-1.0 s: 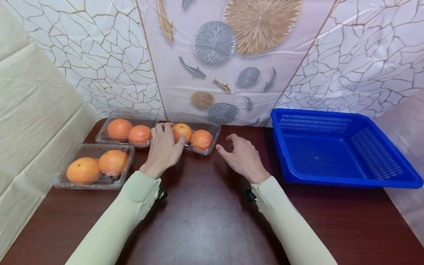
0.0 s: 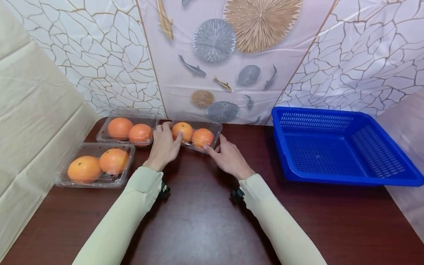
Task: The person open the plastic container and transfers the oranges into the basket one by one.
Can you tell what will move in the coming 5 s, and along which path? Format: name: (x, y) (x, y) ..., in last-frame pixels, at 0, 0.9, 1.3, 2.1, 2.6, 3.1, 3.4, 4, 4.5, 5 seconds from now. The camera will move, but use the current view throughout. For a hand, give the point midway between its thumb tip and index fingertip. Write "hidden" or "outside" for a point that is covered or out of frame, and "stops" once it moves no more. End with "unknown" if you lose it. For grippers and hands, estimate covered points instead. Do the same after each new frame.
clear plastic clamshell container: (194, 136) (199, 140) (203, 143) (211, 150) (216, 153) stops
orange: (203, 138) (208, 144) (212, 147) (222, 156) (227, 158) (230, 156) stops
orange with green stem spot: (182, 132) (186, 138) (189, 142) (198, 151) (203, 154) (208, 155) stops
left hand: (180, 127) (185, 134) (189, 139) (197, 154) (204, 156) (211, 154) stops
right hand: (215, 140) (218, 149) (222, 152) (231, 161) (237, 163) (239, 156) stops

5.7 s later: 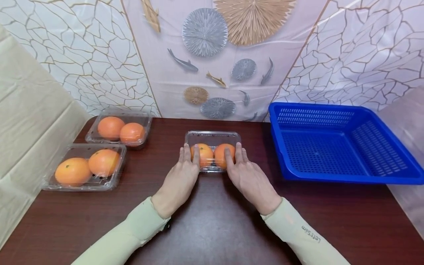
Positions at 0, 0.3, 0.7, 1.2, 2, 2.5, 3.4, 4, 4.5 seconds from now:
clear plastic clamshell container: (213, 152) (213, 152) (213, 153) (214, 153) (214, 153) (214, 150) (213, 144) stops
left hand: (198, 154) (199, 154) (198, 154) (200, 156) (198, 146) (196, 137) (195, 134) (193, 150) (192, 153)
right hand: (236, 155) (235, 156) (235, 157) (236, 157) (240, 150) (244, 141) (229, 156) (225, 153) (223, 154)

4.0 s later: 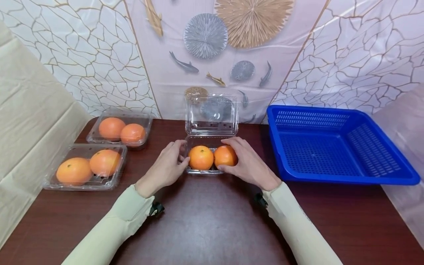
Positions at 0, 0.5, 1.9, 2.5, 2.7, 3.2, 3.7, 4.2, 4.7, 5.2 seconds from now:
orange: (225, 157) (225, 155) (225, 150) (231, 155) (238, 156) (263, 145) (285, 135) (298, 121) (295, 122) (294, 126)
right hand: (224, 154) (222, 154) (222, 152) (227, 157) (234, 159) (259, 150) (279, 138) (293, 120) (292, 121) (290, 123)

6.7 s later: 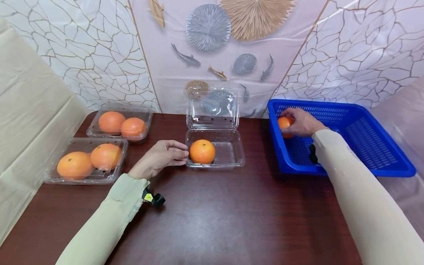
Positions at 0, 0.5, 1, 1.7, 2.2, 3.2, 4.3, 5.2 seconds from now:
right hand: (283, 124) (285, 120) (286, 117) (259, 127) (236, 137) (205, 151) (202, 150) (207, 153)

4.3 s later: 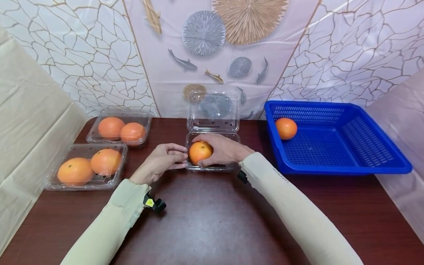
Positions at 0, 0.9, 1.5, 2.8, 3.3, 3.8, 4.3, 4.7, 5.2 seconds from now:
orange with green stem spot: (201, 152) (208, 152) (217, 151) (237, 138) (244, 133) (253, 128) (262, 123) (270, 119) (280, 117)
right hand: (200, 152) (206, 154) (214, 154) (235, 141) (241, 135) (250, 130) (259, 124) (267, 120) (278, 116)

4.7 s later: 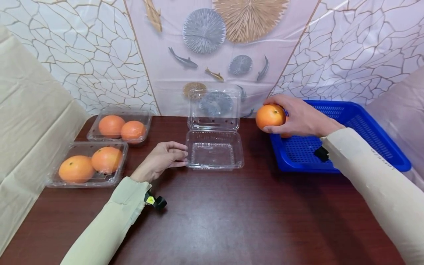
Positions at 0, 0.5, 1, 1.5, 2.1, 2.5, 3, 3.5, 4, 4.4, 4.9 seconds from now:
orange with green stem spot: (270, 118) (280, 115) (288, 113) (295, 111) (298, 110) (303, 109) (306, 114) (306, 119) (304, 124) stops
right hand: (267, 118) (278, 114) (285, 112) (292, 110) (295, 108) (301, 104) (306, 108) (308, 113) (307, 119) (307, 119) (310, 113)

